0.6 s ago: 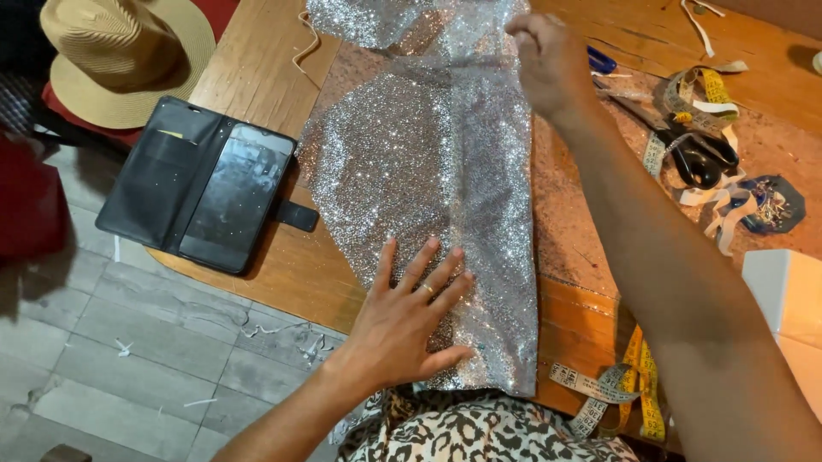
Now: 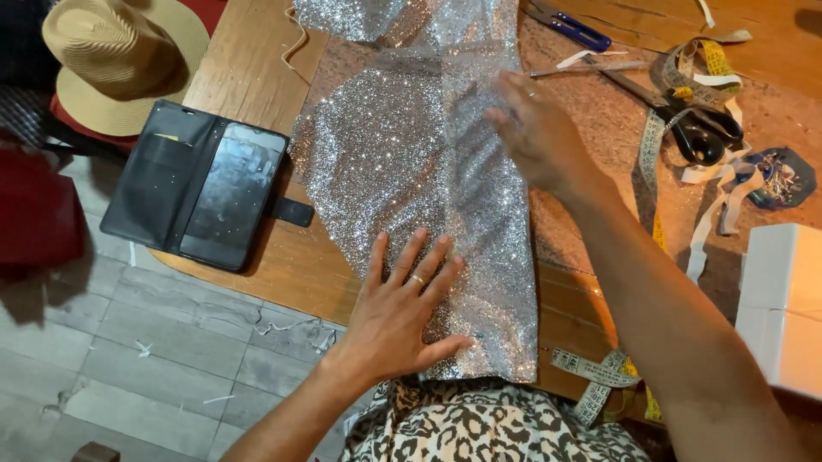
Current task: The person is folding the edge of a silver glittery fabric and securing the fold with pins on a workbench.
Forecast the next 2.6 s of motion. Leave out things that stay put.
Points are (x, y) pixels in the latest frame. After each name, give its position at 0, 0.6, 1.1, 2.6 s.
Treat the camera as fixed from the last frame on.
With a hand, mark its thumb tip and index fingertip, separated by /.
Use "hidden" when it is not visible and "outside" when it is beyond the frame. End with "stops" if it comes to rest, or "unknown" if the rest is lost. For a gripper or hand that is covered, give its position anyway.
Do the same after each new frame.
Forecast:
left hand: (474, 338)/(463, 250) (476, 341)/(444, 240) (475, 339)/(440, 238) (466, 46)/(474, 33)
right hand: (487, 113)/(493, 86) (521, 206)/(516, 175) (523, 205)/(528, 197) (520, 227)/(528, 203)

